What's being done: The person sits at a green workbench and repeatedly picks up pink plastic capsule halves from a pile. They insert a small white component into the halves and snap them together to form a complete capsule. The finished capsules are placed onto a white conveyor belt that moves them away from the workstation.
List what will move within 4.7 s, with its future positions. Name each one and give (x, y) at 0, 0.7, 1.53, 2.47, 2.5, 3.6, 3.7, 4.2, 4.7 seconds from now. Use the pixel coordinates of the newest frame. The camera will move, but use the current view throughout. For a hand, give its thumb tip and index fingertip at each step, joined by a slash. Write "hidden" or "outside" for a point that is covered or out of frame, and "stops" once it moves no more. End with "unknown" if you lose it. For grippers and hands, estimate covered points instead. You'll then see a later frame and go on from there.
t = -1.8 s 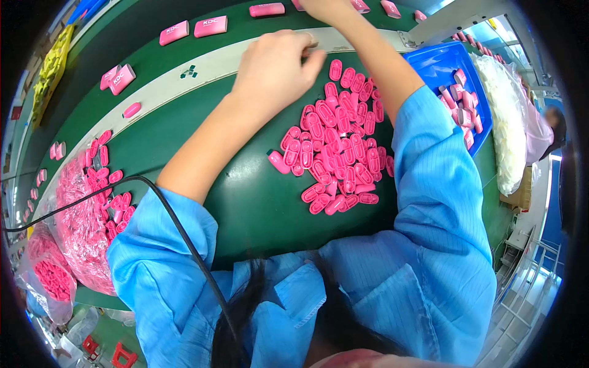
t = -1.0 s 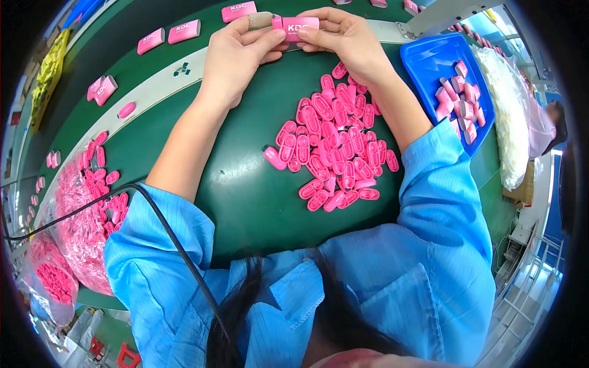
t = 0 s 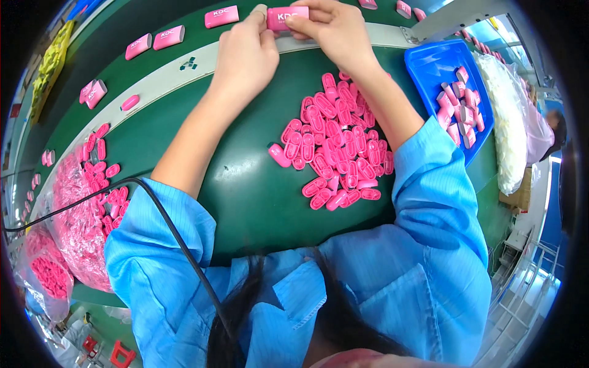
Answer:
pink KDC shell: (288, 17) (189, 26) stops
pink KDC shell: hidden outside (298, 8) (298, 17) (297, 16) (256, 4) stops
pink KDC shell: hidden outside outside outside outside (305, 20) (305, 24) (302, 21) outside
pink KDC shell: hidden outside outside outside outside outside outside outside (336, 7)
pink oval end cap: hidden hidden (294, 43) (294, 43) (294, 43) (289, 18) (287, 18) (283, 17) hidden
left hand: (266, 31)/(260, 11) (343, 66)/(346, 55) (280, 24)/(280, 13) (292, 32)/(272, 9) (296, 35)/(273, 8) (287, 25)/(286, 12) (283, 27)/(279, 14) (283, 26)/(279, 10) (281, 27)/(293, 1)
right hand: (289, 21)/(288, 12) (364, 42)/(355, 36) (308, 7)/(299, 0) (303, 21)/(303, 12) (302, 20)/(304, 12) (306, 23)/(304, 12) (307, 29)/(303, 19) (308, 29)/(306, 14) (279, 3)/outside

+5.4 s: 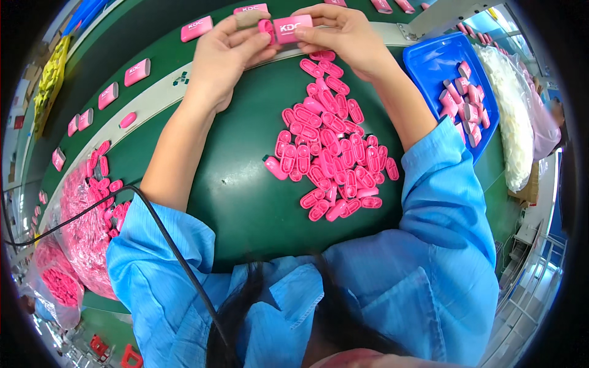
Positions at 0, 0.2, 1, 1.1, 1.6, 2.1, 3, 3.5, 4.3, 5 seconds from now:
pink KDC shell: (294, 29) (286, 33) (279, 5) (268, 9) stops
pink KDC shell: (335, 2) (335, 2) (317, 9) (315, 10) (306, 15) (290, 33) (257, 12) stops
pink KDC shell: (381, 5) (381, 5) (381, 5) (381, 5) hidden hidden hidden (304, 21) (291, 26) (269, 2)
pink KDC shell: hidden hidden (386, 0) (386, 0) (386, 0) (386, 0) (386, 0) hidden hidden outside
pink oval end cap: hidden hidden hidden hidden (318, 55) (318, 55) (318, 55) (286, 33) (272, 24) hidden
left hand: (269, 33)/(269, 18) (268, 36)/(265, 20) (282, 24)/outside (301, 64)/(309, 52) (279, 42)/(279, 23) (271, 35)/(265, 20) (301, 55)/(303, 37) (287, 37)/(285, 29) (275, 37)/(264, 14) (320, 74)/(325, 54)
right hand: (296, 29)/(292, 19) (291, 34)/(287, 22) (280, 11)/(282, 2) outside (310, 11)/(310, 4) (296, 33)/(290, 22) outside (308, 15)/(306, 12) (304, 30)/(303, 20) outside

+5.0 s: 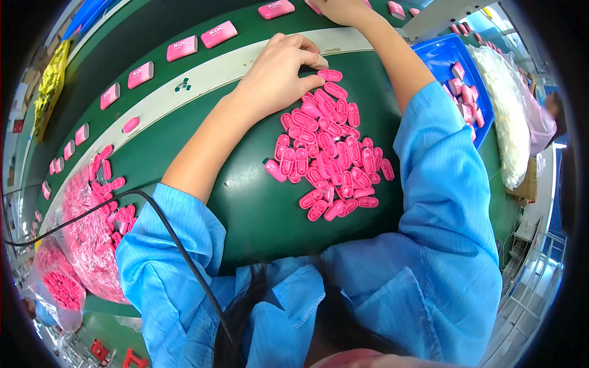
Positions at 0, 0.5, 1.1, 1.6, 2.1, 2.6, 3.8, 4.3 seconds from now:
pink KDC shell: (314, 6) (309, 35) (305, 38) (293, 10) (279, 13) stops
pink KDC shell: hidden hidden hidden hidden (326, 16) (313, 38) (285, 7) (285, 7)
pink KDC shell: hidden hidden hidden (373, 7) (373, 7) (373, 7) (373, 7) (320, 5)
pink oval end cap: (329, 75) (278, 34) (281, 33) hidden hidden hidden hidden hidden
pink oval end cap: (335, 90) (335, 90) (335, 90) (335, 90) (301, 41) (290, 32) hidden hidden
pink oval end cap: hidden hidden hidden hidden (322, 96) (322, 96) (317, 73) (290, 34)
pile of pink oval caps: (329, 152) (329, 152) (329, 152) (329, 152) (329, 152) (329, 152) (320, 149) (310, 117)
left hand: (317, 79)/(321, 60) (283, 37)/(280, 31) (289, 46)/(282, 32) (325, 65)/(327, 49) (303, 48)/(306, 35) (296, 42)/(293, 31) (316, 76)/(316, 63) (294, 37)/(289, 23)
right hand: (311, 1)/outside (308, 40)/(302, 25) (308, 41)/(301, 25) (295, 10)/(298, 4) (321, 11)/(323, 7) (314, 41)/(307, 27) (338, 220)/(322, 194) (315, 7)/outside

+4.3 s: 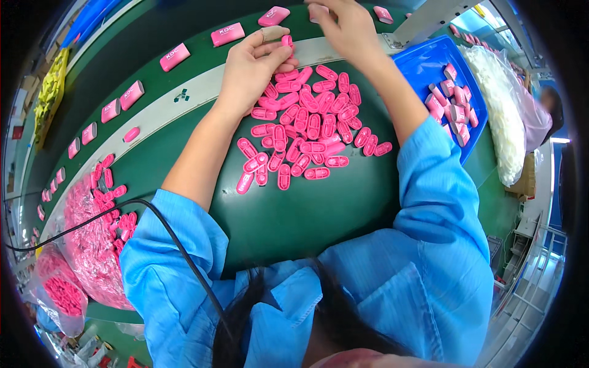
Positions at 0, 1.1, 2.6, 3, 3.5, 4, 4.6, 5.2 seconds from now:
pink KDC shell: (316, 14) (296, 37) (260, 25) stops
pink KDC shell: hidden hidden (301, 38) (295, 41) (291, 36) (287, 33) (247, 31) (247, 31)
pink KDC shell: hidden hidden hidden hidden hidden hidden (315, 26) (298, 43)
pink oval end cap: (287, 43) (277, 35) hidden hidden hidden hidden hidden hidden
pink oval end cap: hidden hidden hidden hidden hidden hidden (288, 54) (277, 41)
left hand: (290, 47)/(286, 32) (281, 42)/(275, 29) (278, 38)/(278, 34) (281, 47)/(280, 35) (276, 49)/(268, 33) (275, 34)/(259, 11) (297, 59)/(292, 43) (276, 47)/(274, 35)
right hand: (311, 16)/(311, 4) (307, 44)/(300, 29) (301, 43)/(297, 32) (301, 45)/(299, 31) (295, 40)/(295, 26) (292, 34)/(290, 26) (315, 19)/(319, 10) (304, 42)/(299, 37)

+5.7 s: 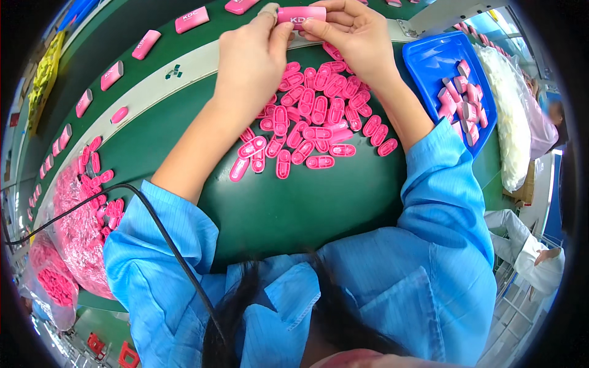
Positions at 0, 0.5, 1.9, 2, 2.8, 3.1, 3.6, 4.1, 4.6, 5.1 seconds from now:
pink KDC shell: (302, 17) (301, 19) outside stops
pink KDC shell: hidden hidden (308, 23) (306, 22) (308, 23) outside outside stops
pink KDC shell: hidden hidden hidden hidden hidden hidden (322, 5) (311, 25) stops
left hand: (286, 29)/(275, 9) (287, 34)/(282, 15) (284, 25)/(280, 5) (283, 26)/(279, 11) (293, 43)/(283, 7) (298, 43)/(294, 20) (291, 34)/(297, 24) (283, 25)/(287, 15) (285, 27)/(285, 14) (294, 31)/(294, 16)
right hand: (308, 24)/(309, 13) (309, 23)/(308, 17) (309, 28)/(304, 14) (309, 26)/(303, 14) (312, 29)/(311, 11) outside (324, 6)/outside (311, 32)/(307, 19) (315, 31)/(312, 20) (320, 32)/(315, 15)

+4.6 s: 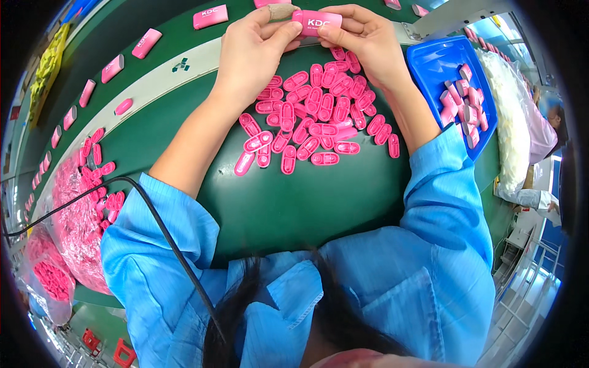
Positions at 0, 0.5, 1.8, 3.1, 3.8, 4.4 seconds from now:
pink KDC shell: (320, 24) (319, 24) (235, 2) stops
pink KDC shell: hidden hidden outside outside (310, 2) (310, 2)
pink KDC shell: hidden hidden hidden hidden outside (312, 25)
pink oval end cap: hidden hidden (308, 26) (306, 1) hidden hidden
left hand: (292, 26)/(292, 13) (301, 30)/(301, 15) (314, 36)/(315, 20) (315, 41)/(312, 16) (302, 26)/(305, 20) (298, 27)/(295, 13)
right hand: (321, 30)/(318, 19) (325, 31)/(321, 15) outside (326, 5)/(326, 4) outside (319, 29)/(314, 13)

